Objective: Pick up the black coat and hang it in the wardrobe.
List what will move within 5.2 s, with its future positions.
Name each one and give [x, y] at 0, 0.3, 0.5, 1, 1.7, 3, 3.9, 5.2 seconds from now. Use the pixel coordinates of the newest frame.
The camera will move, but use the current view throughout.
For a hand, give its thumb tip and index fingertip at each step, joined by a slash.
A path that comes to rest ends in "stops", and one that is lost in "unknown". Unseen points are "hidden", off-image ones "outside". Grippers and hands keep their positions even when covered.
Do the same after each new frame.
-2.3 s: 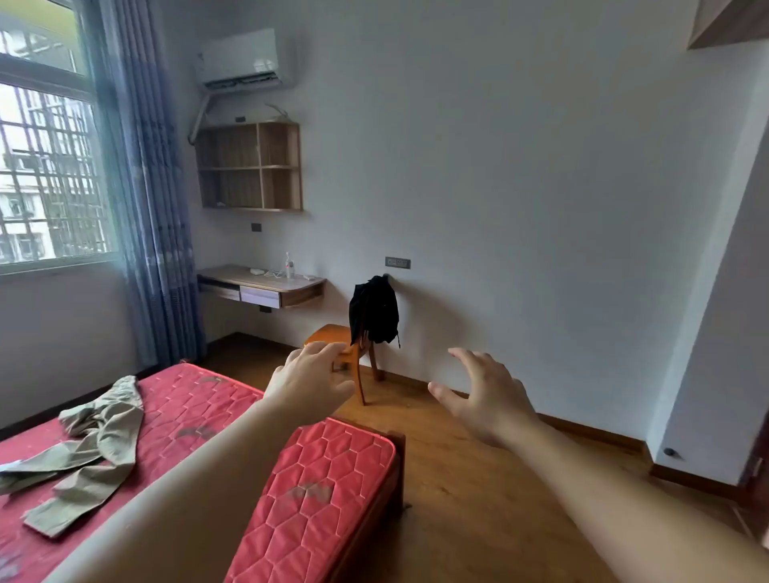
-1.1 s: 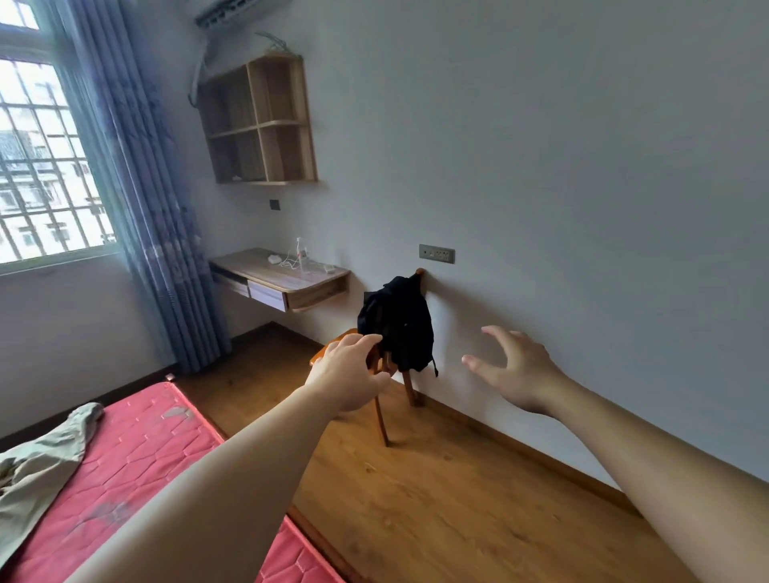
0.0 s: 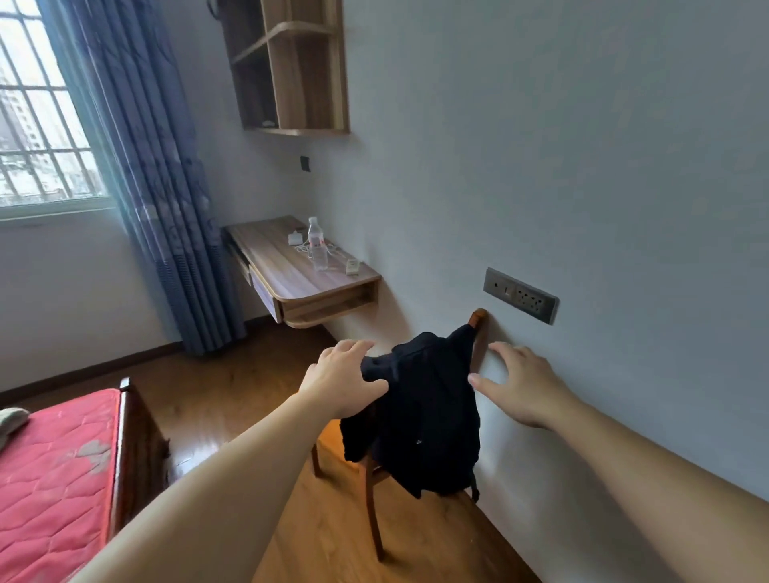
black coat: [421, 411] [421, 411] [421, 411] [421, 411] [417, 420] [380, 308] [379, 281] [333, 293]
left hand: [384, 379]/[373, 338] [388, 317]/[372, 288] [383, 294]/[367, 269] [369, 303]/[356, 289] [411, 337]/[391, 360] [333, 200]/[340, 199] [379, 235]/[356, 227] [292, 271]/[277, 265]
right hand: [469, 373]/[489, 342] [445, 296]/[457, 278] [419, 275]/[428, 258] [388, 291]/[394, 278] [413, 339]/[403, 355] [380, 269]/[367, 264] [350, 140]/[341, 147] unknown

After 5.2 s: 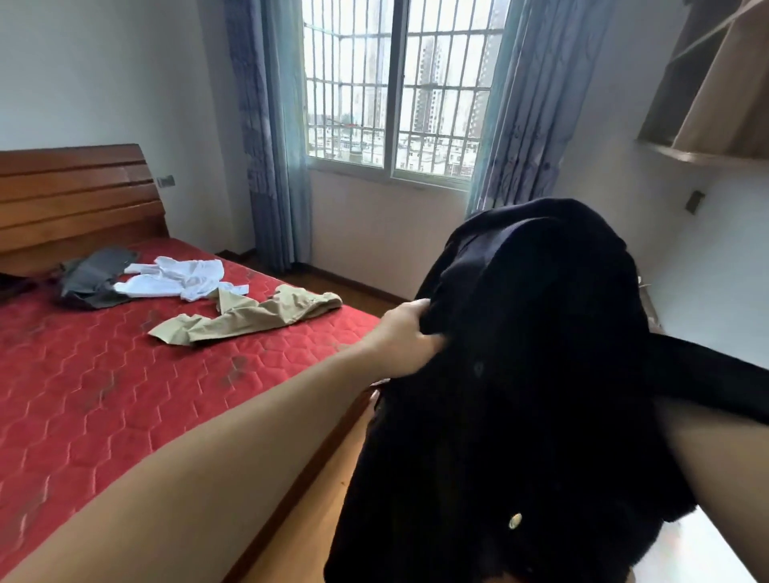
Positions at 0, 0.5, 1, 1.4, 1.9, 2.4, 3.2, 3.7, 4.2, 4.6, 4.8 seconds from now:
black coat: [523, 397] [403, 372] [285, 347] [288, 367] [46, 468] hidden hidden hidden hidden hidden hidden

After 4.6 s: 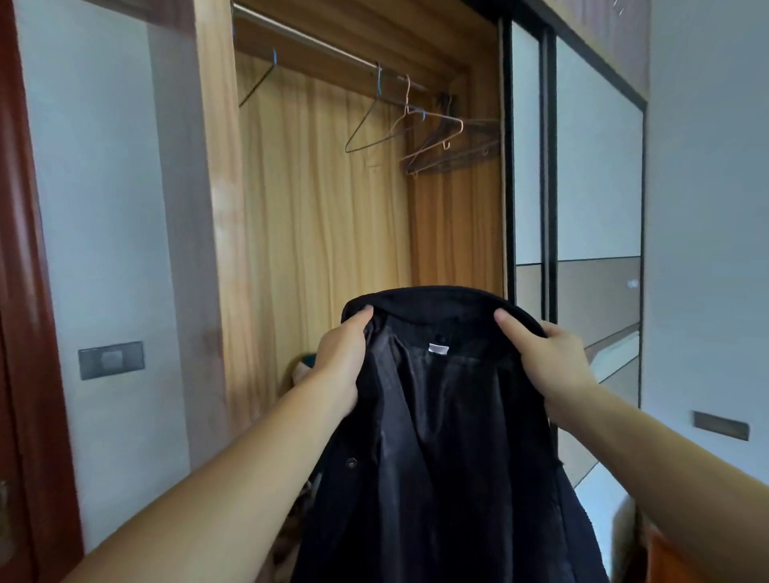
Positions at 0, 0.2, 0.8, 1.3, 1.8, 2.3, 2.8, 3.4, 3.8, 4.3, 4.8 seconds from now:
black coat: [445, 445] [442, 398] [425, 329] [405, 254] [325, 227] [271, 204] [259, 194] [283, 210] [299, 228] [335, 261] [403, 286]
blue wire hanger: [258, 82] [258, 82] [258, 82] [258, 82] [258, 82] [258, 82] [251, 83] [305, 108] [322, 186] [349, 197] [429, 225]
left hand: [373, 299]/[367, 322] [388, 301]/[391, 315] [392, 265]/[398, 274] [393, 199]/[386, 218] [314, 163]/[313, 175] [258, 118]/[234, 126] [241, 116]/[228, 124] [266, 137]/[270, 150] [288, 149]/[286, 161] [332, 162]/[329, 176] [407, 167]/[394, 181]
right hand: [494, 312]/[491, 331] [472, 300]/[469, 310] [447, 261]/[443, 267] [423, 219]/[420, 223] [347, 214]/[343, 235] [287, 77]/[278, 89] [266, 38]/[255, 34] [326, 107]/[323, 126] [334, 177]/[345, 201] [372, 232]/[387, 255] [435, 246]/[447, 253]

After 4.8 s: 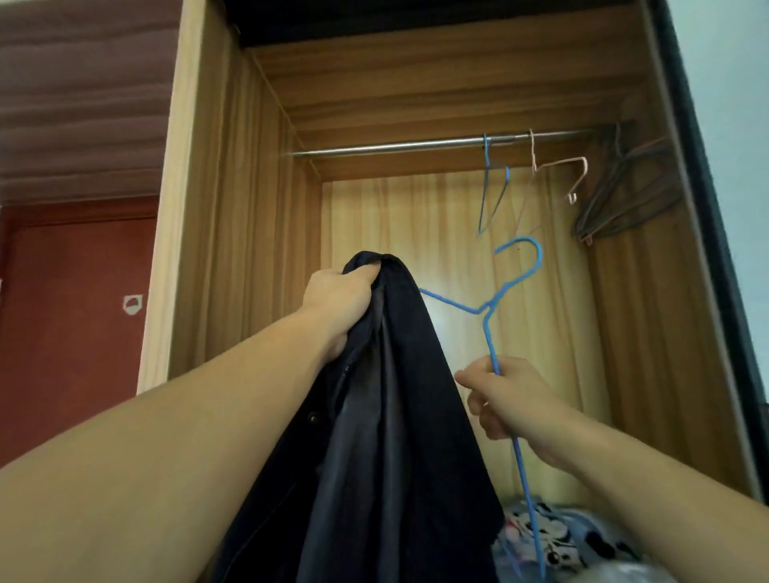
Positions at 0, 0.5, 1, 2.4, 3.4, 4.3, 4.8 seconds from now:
black coat: [379, 439] outside outside hidden hidden hidden hidden
blue wire hanger: [487, 331] outside outside hidden hidden hidden hidden
left hand: [381, 262]/[378, 282] [419, 392]/[417, 417] [640, 459]/[612, 488] outside outside outside outside
right hand: [459, 372]/[474, 386] [396, 561]/outside outside unknown

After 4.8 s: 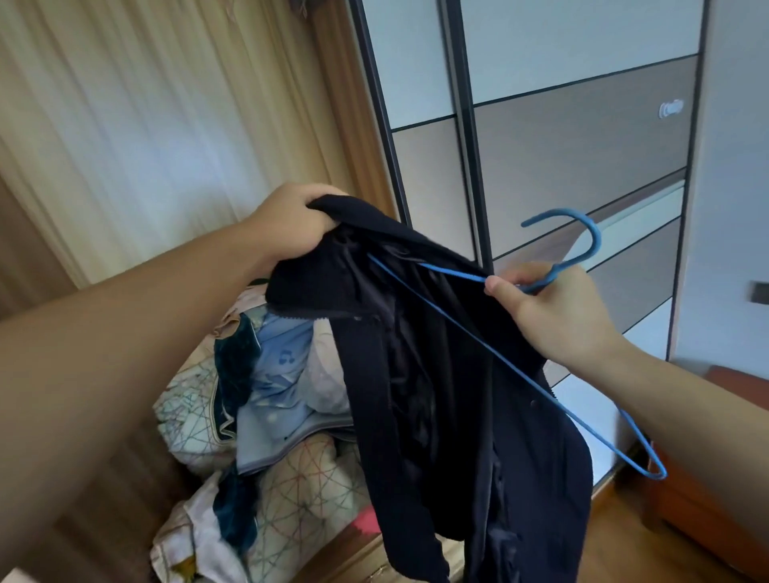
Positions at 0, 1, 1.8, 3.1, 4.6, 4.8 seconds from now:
black coat: [445, 391] [407, 435] [399, 437] [316, 420] [318, 419] [316, 435]
blue wire hanger: [529, 334] [461, 375] [450, 300] [289, 308] [297, 293] [314, 317]
left hand: [335, 216]/[363, 213] [402, 274]/[401, 290] [401, 263]/[387, 279] [235, 286]/[236, 294] [249, 281]/[256, 290] [240, 304]/[252, 316]
right hand: [492, 274]/[490, 298] [407, 313]/[404, 333] [444, 381]/[433, 369] [407, 272]/[414, 279] [257, 272]/[288, 273] [263, 275]/[315, 292]

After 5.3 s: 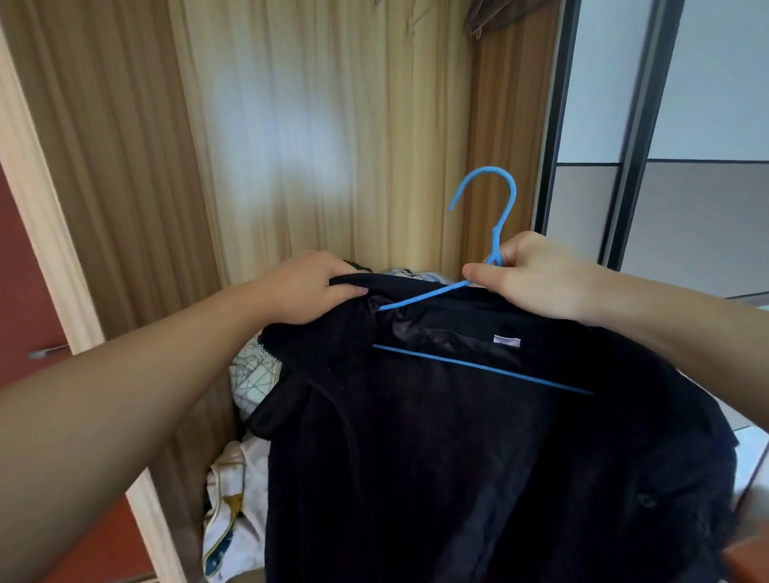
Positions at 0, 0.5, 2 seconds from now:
black coat: [475, 433] [496, 433] [528, 407]
blue wire hanger: [487, 315] [506, 325] [519, 263]
left hand: [364, 286]/[361, 307] [391, 301]/[379, 319] [517, 218]/[508, 239]
right hand: [460, 264]/[492, 295] [474, 275]/[525, 297] [546, 279]/[537, 258]

